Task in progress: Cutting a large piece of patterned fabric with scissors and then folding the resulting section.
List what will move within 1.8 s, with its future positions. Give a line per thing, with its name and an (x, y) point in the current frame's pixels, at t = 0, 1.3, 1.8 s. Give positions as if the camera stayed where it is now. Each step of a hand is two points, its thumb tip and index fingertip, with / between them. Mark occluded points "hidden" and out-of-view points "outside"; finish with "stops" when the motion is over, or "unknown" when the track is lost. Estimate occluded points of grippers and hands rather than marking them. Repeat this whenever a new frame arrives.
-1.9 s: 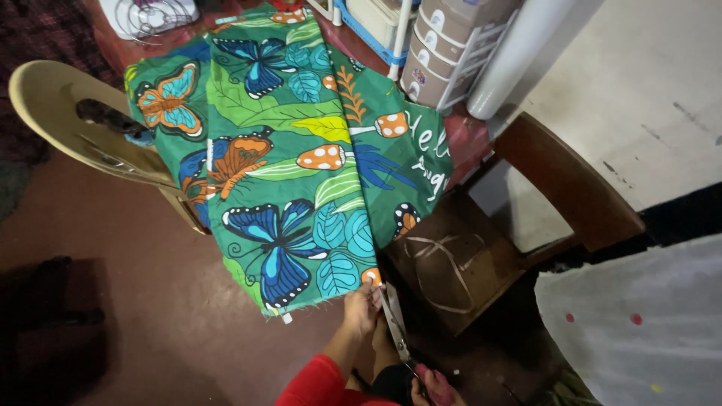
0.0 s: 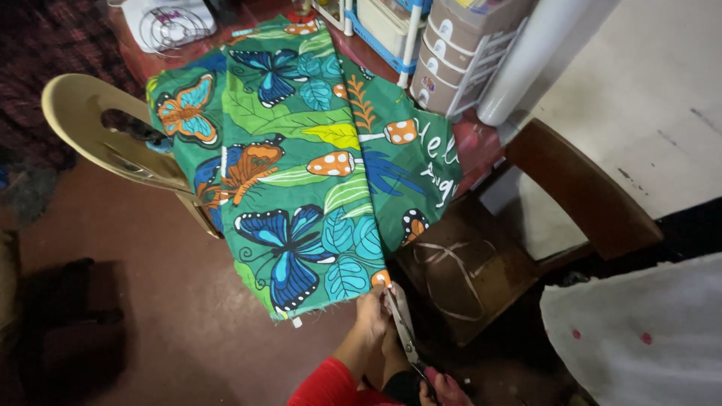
scissors with red and black handles: (411, 347) (402, 337) (400, 331)
right hand: (437, 369)/(420, 374) (421, 354)/(406, 372) (418, 342)/(407, 367)

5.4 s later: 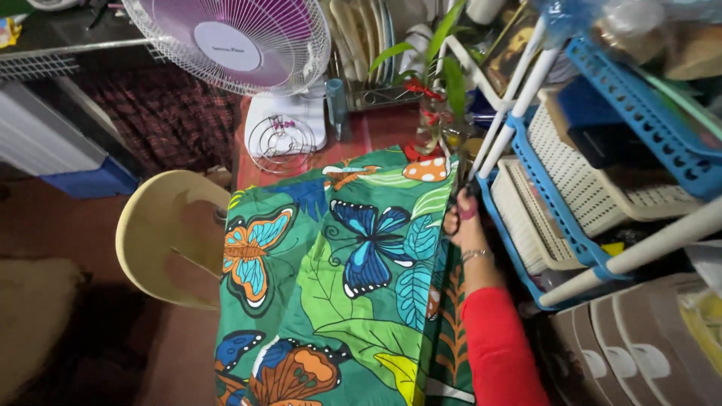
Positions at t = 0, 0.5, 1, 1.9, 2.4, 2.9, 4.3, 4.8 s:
scissors with red and black handles: (460, 186) (467, 196) (493, 398) outside stops
green fabric with blue butterflies and mushrooms: hidden hidden outside (315, 398) (213, 322) (225, 362) hidden hidden
right hand: (462, 185)/(453, 209) (470, 207)/(461, 218) outside outside outside unknown

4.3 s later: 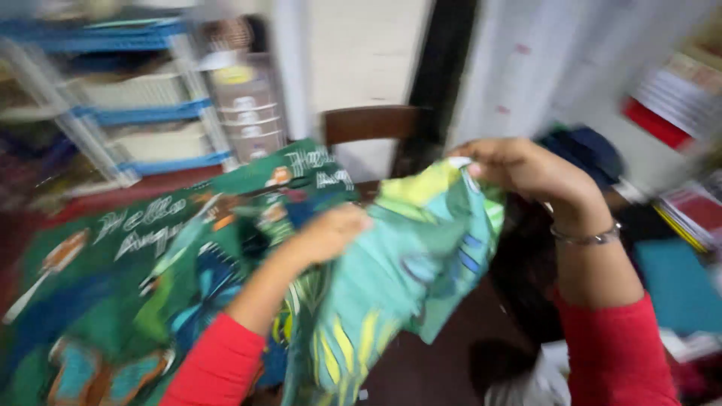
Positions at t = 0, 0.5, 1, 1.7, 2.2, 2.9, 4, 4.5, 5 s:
green fabric with yellow fronds and turquoise wings: (395, 265) (395, 255) (435, 234) (542, 325) (533, 289) (525, 239) (456, 287) (426, 338) (403, 377)
left hand: (366, 223)/(358, 231) (298, 217)/(310, 191) (364, 197)/(388, 195) (459, 264)/(457, 252) (475, 175)/(485, 180) (467, 125)/(477, 125) unknown
right hand: (467, 172)/(447, 158) (367, 347)/(365, 348) (490, 295)/(493, 284) (629, 300)/(650, 275) (720, 295)/outside (711, 258)/outside (708, 397)/outside outside/(501, 373) outside

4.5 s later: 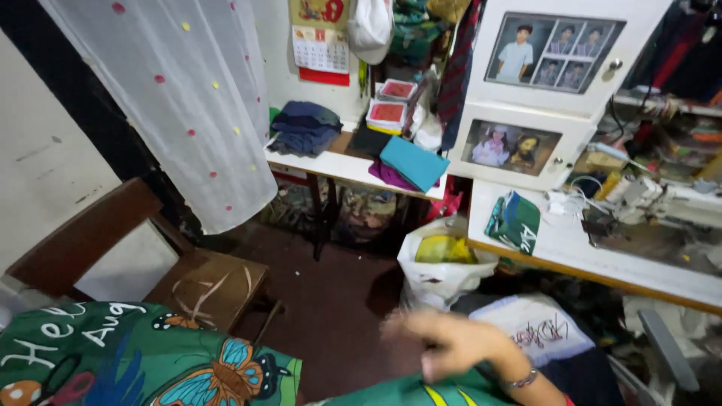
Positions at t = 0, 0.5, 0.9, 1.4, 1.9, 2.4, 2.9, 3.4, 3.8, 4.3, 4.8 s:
green fabric with yellow fronds and turquoise wings: (332, 379) outside (344, 386) (374, 260) (420, 254) (449, 234) (456, 218) (459, 233) (499, 226) (525, 223) hidden
right hand: (430, 366)/(393, 337) outside outside (430, 254)/(416, 247) (468, 247)/(454, 242) (495, 226)/(491, 228) (505, 202)/(498, 182) (483, 224)/(474, 209) (513, 240)/(517, 218) (489, 230)/(505, 221) (350, 308)/(341, 295)

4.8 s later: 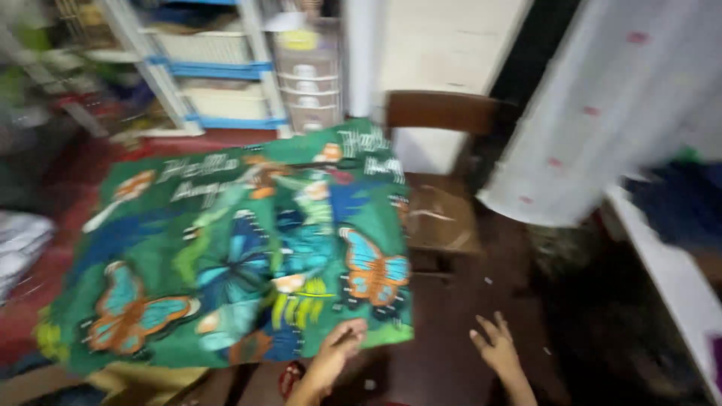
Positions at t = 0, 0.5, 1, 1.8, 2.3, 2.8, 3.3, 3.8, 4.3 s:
green fabric with blue butterflies and mushrooms: (262, 259) (232, 268) (166, 228) (201, 273) (170, 273) (147, 213) (169, 236) (198, 257) (191, 265)
left hand: (361, 337)/(366, 324) (198, 311)/(173, 318) outside (51, 377)/(16, 400) (62, 380)/(67, 393) outside (32, 327)/(35, 335) (45, 340)/(48, 344) (29, 355)/(31, 360)
right hand: (472, 332)/(477, 314) (321, 273)/(322, 253) (388, 184)/(397, 164) (402, 251)/(408, 240) (351, 200)/(352, 186) (390, 144)/(403, 123) (364, 229)/(376, 206) (389, 256)/(407, 237) (376, 262)/(396, 243)

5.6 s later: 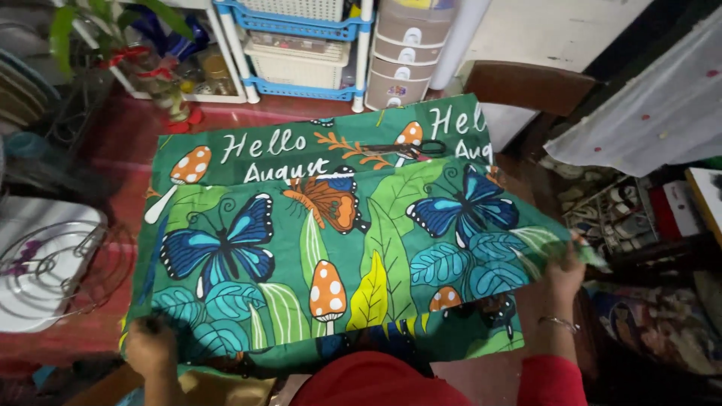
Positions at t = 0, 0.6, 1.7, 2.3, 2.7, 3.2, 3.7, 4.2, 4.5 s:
green fabric with blue butterflies and mushrooms: (333, 257) (334, 267) (333, 264) (325, 261) (330, 219) (322, 226) (317, 244) stops
left hand: (158, 313)/(153, 317) (151, 323)/(150, 325) (216, 352)/(233, 368) (216, 344)/(224, 358) (148, 258)/(144, 283) (201, 326)/(194, 338) (185, 375)/(180, 389) (280, 383)/(277, 405) (255, 375)/(253, 377)
right hand: (549, 248)/(553, 246) (536, 266)/(541, 256) (516, 295)/(520, 311) (518, 270)/(522, 272) (566, 177)/(567, 172) (519, 239)/(515, 243) (506, 260)/(506, 260) (365, 325)/(357, 298) (363, 311)/(353, 294)

